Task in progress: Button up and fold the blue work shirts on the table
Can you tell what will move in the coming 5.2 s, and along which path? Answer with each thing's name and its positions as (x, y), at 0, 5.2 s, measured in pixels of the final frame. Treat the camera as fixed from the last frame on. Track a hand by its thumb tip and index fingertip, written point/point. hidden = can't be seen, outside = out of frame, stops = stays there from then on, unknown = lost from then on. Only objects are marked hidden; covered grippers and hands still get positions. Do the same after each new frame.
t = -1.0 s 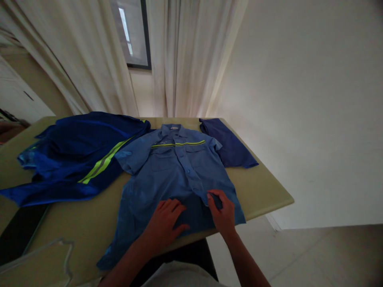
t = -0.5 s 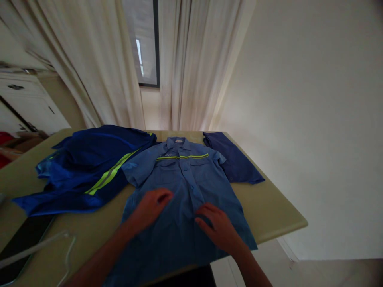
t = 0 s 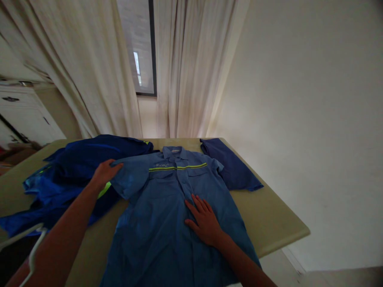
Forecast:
left hand: (122, 165)/(118, 165) (203, 183)/(206, 179)
right hand: (186, 223)/(186, 202) (226, 157)/(227, 158)

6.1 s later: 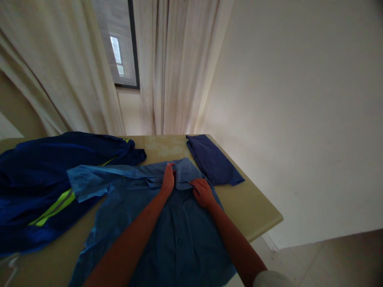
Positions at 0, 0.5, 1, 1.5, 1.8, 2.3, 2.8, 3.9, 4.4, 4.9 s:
light blue work shirt with thin yellow stripe: (163, 217) (157, 217) (152, 219) (155, 216) (156, 216) (157, 217) (156, 216) (158, 198) (159, 201) (162, 219)
right hand: (193, 188)/(188, 186) (187, 190)/(185, 184) (150, 180)/(148, 169) (156, 165)/(147, 165) (145, 174)/(147, 168) (148, 178)/(150, 164) (148, 174)/(150, 166) (173, 160)/(176, 152) (208, 214)/(212, 199) (233, 222)/(225, 212)

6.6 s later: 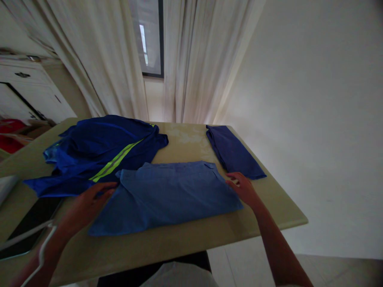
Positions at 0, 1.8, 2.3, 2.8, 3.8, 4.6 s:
light blue work shirt with thin yellow stripe: (171, 195) (238, 199) (232, 149) stops
dark blue work shirt with reflective band: (99, 151) (99, 151) (99, 151) (111, 154) (242, 184) (240, 202)
left hand: (113, 191)/(115, 185) (211, 182)/(209, 186) (169, 160)/(167, 153) (163, 162)/(165, 163) (151, 168)/(149, 159) (197, 190)/(199, 192)
right hand: (227, 180)/(225, 175) (256, 141)/(262, 145) (185, 157)/(186, 149) (187, 157)/(184, 154) (294, 149)/(294, 134) (269, 138)/(268, 134)

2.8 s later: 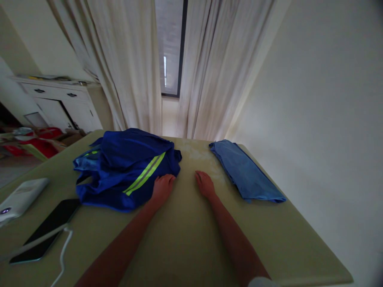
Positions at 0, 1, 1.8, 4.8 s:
dark blue work shirt with reflective band: (129, 167) (261, 218) (258, 240) (189, 162)
left hand: (173, 178)/(175, 180) (160, 184)/(160, 174) (207, 214)/(208, 217) unknown
right hand: (197, 175)/(194, 171) (320, 181)/(318, 163) (288, 166)/(287, 161) (243, 86)/(244, 83)

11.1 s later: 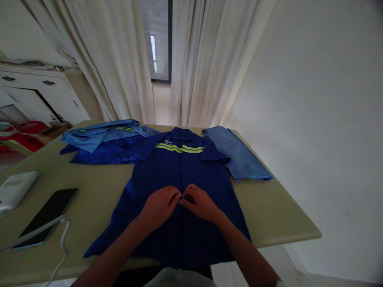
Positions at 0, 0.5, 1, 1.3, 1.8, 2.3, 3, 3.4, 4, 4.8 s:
left hand: (178, 195)/(180, 199) (173, 190)/(175, 179) (182, 165)/(182, 167) (181, 166)/(182, 167) (183, 174)/(184, 166) (182, 157)/(181, 157) (182, 157)/(184, 157) (186, 158)/(186, 160) (183, 168)/(182, 172) (183, 167)/(185, 168)
right hand: (180, 202)/(183, 200) (187, 168)/(185, 160) (185, 169)/(185, 166) (185, 169)/(184, 167) (187, 165)/(185, 161) (185, 159)/(185, 161) (185, 158)/(185, 160) (190, 162)/(189, 156) (186, 174)/(185, 173) (186, 172)/(187, 173)

